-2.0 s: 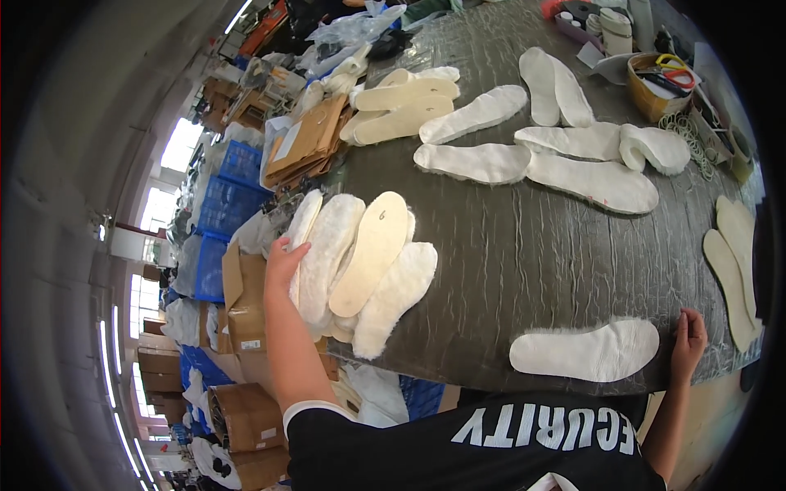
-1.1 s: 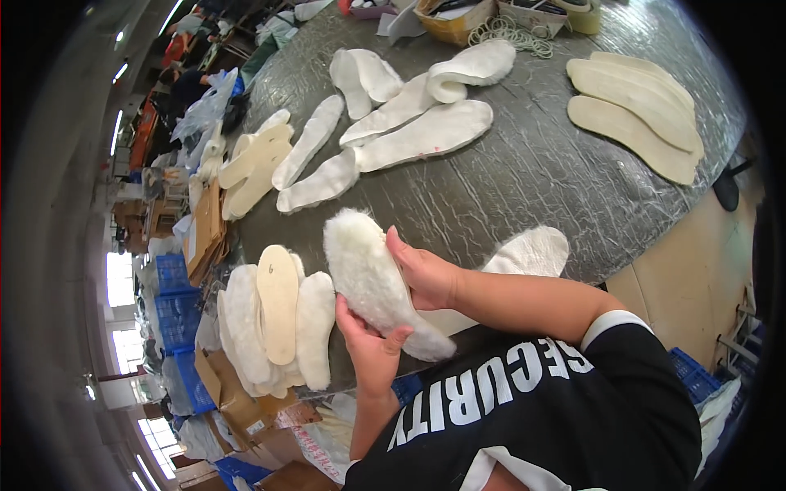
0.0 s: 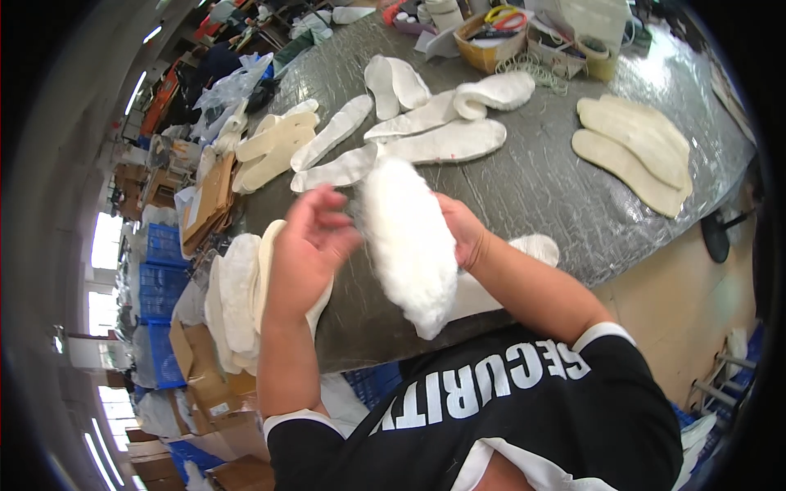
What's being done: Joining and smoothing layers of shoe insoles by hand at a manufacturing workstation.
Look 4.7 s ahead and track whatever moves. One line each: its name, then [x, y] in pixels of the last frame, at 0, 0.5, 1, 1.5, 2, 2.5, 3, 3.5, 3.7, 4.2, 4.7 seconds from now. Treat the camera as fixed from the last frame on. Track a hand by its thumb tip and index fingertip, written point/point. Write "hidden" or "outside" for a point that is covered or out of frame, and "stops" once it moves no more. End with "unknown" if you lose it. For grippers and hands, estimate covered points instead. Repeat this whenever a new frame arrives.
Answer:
white fleece insole with beige backing: [409, 245] [470, 257] [462, 244] [402, 257] [298, 303] [320, 311] [295, 329] [302, 326] [304, 323] [386, 274] [472, 313]
white fleece insole layer: [491, 280] [491, 280] [491, 280] [491, 280] [494, 267] [477, 255] [490, 269] [479, 274] [489, 279] stops
left hand: [354, 229]/[331, 190] [468, 277]/[441, 240] [472, 281]/[444, 262] [376, 277]/[363, 274] [259, 297]/[259, 281] [274, 303]/[281, 288] [253, 296]/[255, 286] [259, 295]/[260, 287] [261, 296]/[260, 283] [335, 256]/[341, 235] [410, 298]/[409, 285]
right hand: [417, 182]/[374, 202] [436, 192]/[425, 220] [427, 194]/[415, 224] [411, 174]/[372, 200] [445, 302]/[420, 289] [452, 297]/[455, 287] [469, 293]/[465, 287] [479, 299]/[468, 291] [474, 297]/[453, 281] [323, 272]/[302, 224] [445, 296]/[397, 276]

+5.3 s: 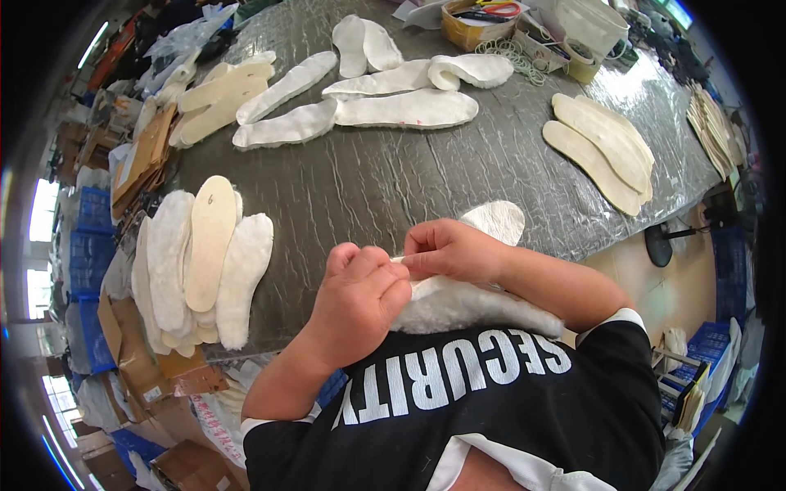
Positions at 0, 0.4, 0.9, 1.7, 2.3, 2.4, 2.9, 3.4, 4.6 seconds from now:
white fleece insole with beige backing: [461, 307] [436, 315] [412, 318] [390, 322] [389, 321] [389, 322] [385, 314] [332, 207] [144, 267]
white fleece insole layer: [481, 231] [481, 231] [481, 231] [481, 231] [481, 231] [481, 231] [481, 231] [481, 231] [510, 247]
left hand: [395, 295]/[397, 292] [389, 281]/[383, 280] [390, 292]/[382, 291] [369, 313]/[363, 309] [367, 325]/[354, 287] [390, 348]/[371, 295] [379, 304]/[367, 292] [312, 261]/[306, 233] [503, 233]/[512, 219]
right hand: [404, 264]/[404, 274] [400, 262]/[402, 279] [414, 317]/[399, 291] [426, 325]/[400, 308] [438, 320]/[408, 307] [440, 322]/[410, 309] [423, 307]/[413, 293] [431, 166]/[385, 161] [619, 170]/[635, 162]

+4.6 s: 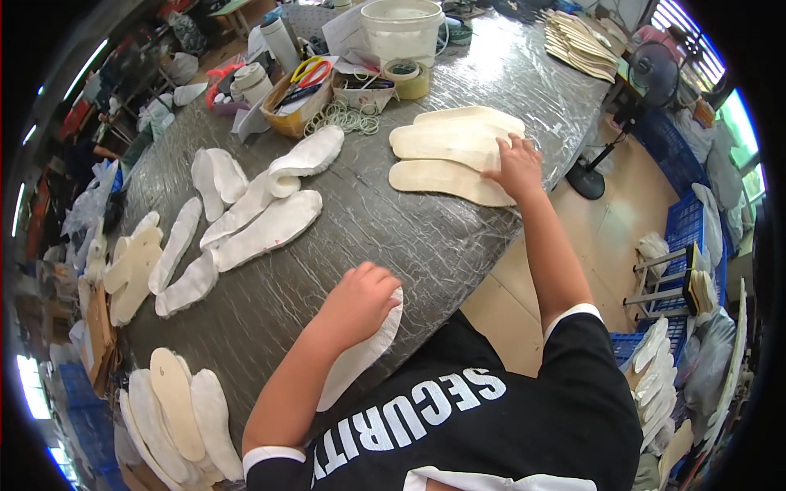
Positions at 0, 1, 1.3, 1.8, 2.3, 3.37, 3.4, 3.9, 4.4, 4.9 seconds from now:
beige felt insole marked 6: [454, 144] [424, 160] [312, 209] [196, 287] [294, 290] [384, 303] [385, 303] [391, 305] [395, 304] [397, 305]
beige felt insole marked 6: [451, 182] [451, 160] [415, 176] [433, 183] [447, 188] stops
left hand: [391, 305]/[392, 288] [419, 212]/[415, 155] [288, 225]/[290, 223] [136, 293]/[135, 275] [347, 340]/[271, 272] [365, 400]/[340, 349] [365, 399]/[341, 348] [368, 397]/[341, 348] [376, 396]/[341, 346] [381, 396]/[345, 345]
right hand: [491, 161]/[502, 143] [449, 123]/[441, 137] [427, 152]/[425, 155] [423, 185]/[417, 150] [312, 344]/[276, 303] [412, 300]/[398, 273] [412, 300]/[398, 273] [410, 300]/[398, 273] [410, 298]/[396, 271] [417, 309]/[406, 280]

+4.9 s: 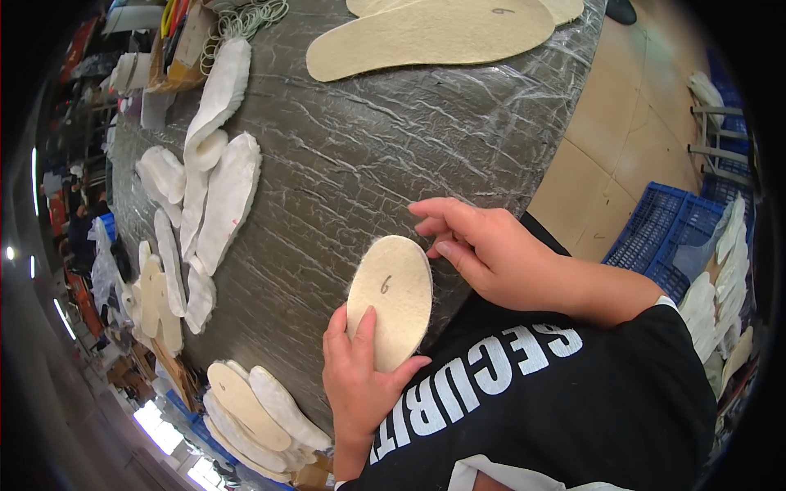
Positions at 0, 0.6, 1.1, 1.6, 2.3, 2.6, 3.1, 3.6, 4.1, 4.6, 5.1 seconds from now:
white fleece insole layer: [353, 360] [353, 360] [408, 336] [425, 323] [418, 301] [418, 305] [418, 307] [396, 312] [373, 317] [350, 322] [356, 314]
beige felt insole marked 6: [388, 307] [387, 305] [381, 299] [387, 306] [379, 298] [378, 298] [377, 298] [375, 299] [374, 297] [394, 321] [390, 329]
left hand: [428, 362]/[365, 313] [411, 355]/[370, 313] [378, 349]/[367, 319] [413, 351]/[371, 317] [403, 339]/[362, 306] [404, 340]/[362, 305] [403, 343]/[355, 297] [406, 340]/[351, 291] [412, 333]/[360, 290] [363, 358]/[353, 351] [357, 353]/[349, 345]
right hand: [445, 243]/[415, 205] [443, 283]/[426, 268] [449, 319]/[425, 301] [447, 315]/[442, 304] [457, 326]/[435, 322] [451, 325]/[417, 324] [449, 320]/[426, 313] [416, 295]/[368, 236] [411, 305]/[352, 253] [453, 319]/[384, 280] [452, 332]/[385, 300]

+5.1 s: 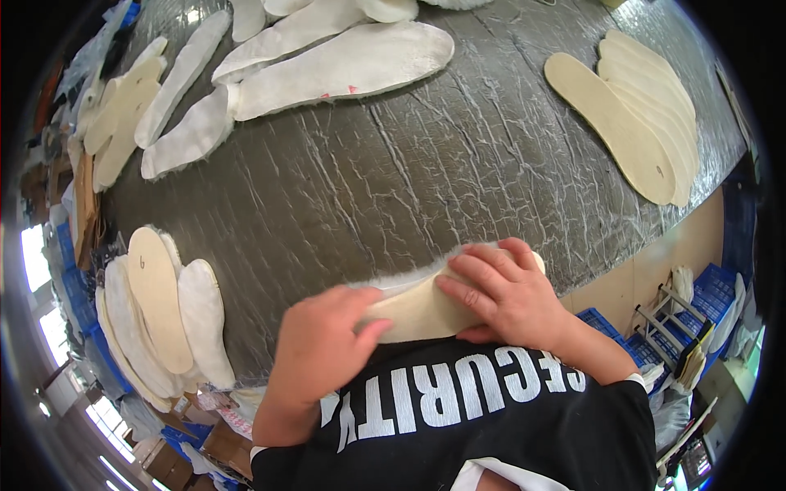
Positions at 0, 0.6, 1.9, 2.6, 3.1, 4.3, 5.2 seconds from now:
white fleece insole layer: [411, 277] [377, 274] [388, 284] [387, 282] [389, 277] [398, 312] [382, 354]
beige felt insole marked 6: [427, 309] [437, 299] [440, 305] [448, 306] [449, 305] [438, 339] [428, 366]
left hand: [375, 316]/[370, 303] [320, 280]/[324, 267] [378, 281]/[378, 290] [369, 266]/[385, 274] [372, 266]/[389, 272] [363, 331]/[369, 331] [334, 412]/[334, 388]
right hand: [471, 338]/[443, 281] [406, 306]/[402, 303] [424, 276]/[424, 264] [425, 279]/[423, 270] [429, 276]/[427, 269] [418, 338]/[437, 291] [412, 383]/[412, 342]

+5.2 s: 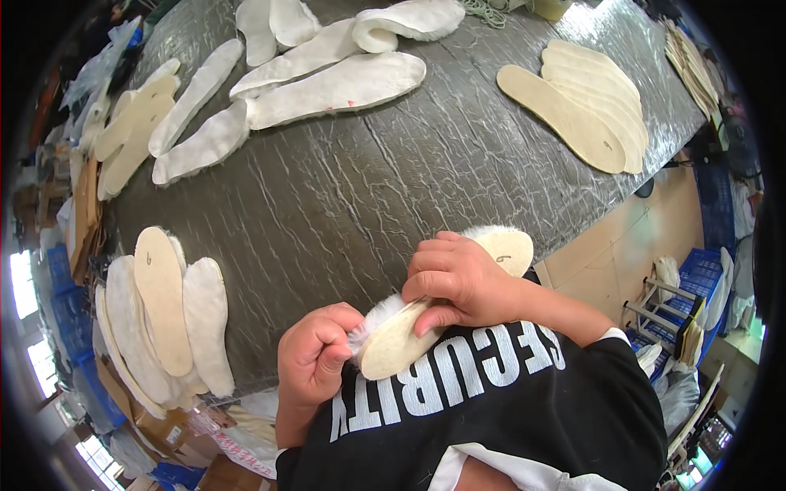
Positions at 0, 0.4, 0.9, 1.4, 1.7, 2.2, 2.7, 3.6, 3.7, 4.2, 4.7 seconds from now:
white fleece insole layer: [387, 309] [383, 302] [382, 307] [436, 307] [429, 285] [449, 306] [451, 302] [449, 303] [442, 304] [439, 303] [450, 302]
beige felt insole marked 6: [430, 313] [425, 311] [424, 313] [424, 274] [423, 263] [447, 289] [452, 285] [447, 281] [441, 283] [440, 280] [451, 281]
left hand: [347, 356]/[344, 348] [333, 341]/[334, 341] [335, 349]/[335, 348] [299, 311]/[303, 292] [388, 300]/[380, 301] [395, 303]/[400, 298] [388, 291]/[391, 289] [389, 312]/[395, 309] [379, 298]/[386, 295] [380, 285]/[382, 280] [406, 292]/[402, 286]
right hand: [416, 341]/[412, 299] [419, 337]/[413, 296] [418, 339]/[416, 304] [399, 239]/[403, 256] [386, 232]/[382, 259] [376, 264]/[377, 289] [390, 267]/[385, 290] [389, 274]/[400, 269] [389, 274]/[400, 269] [415, 285]/[400, 287] [417, 282]/[400, 277]

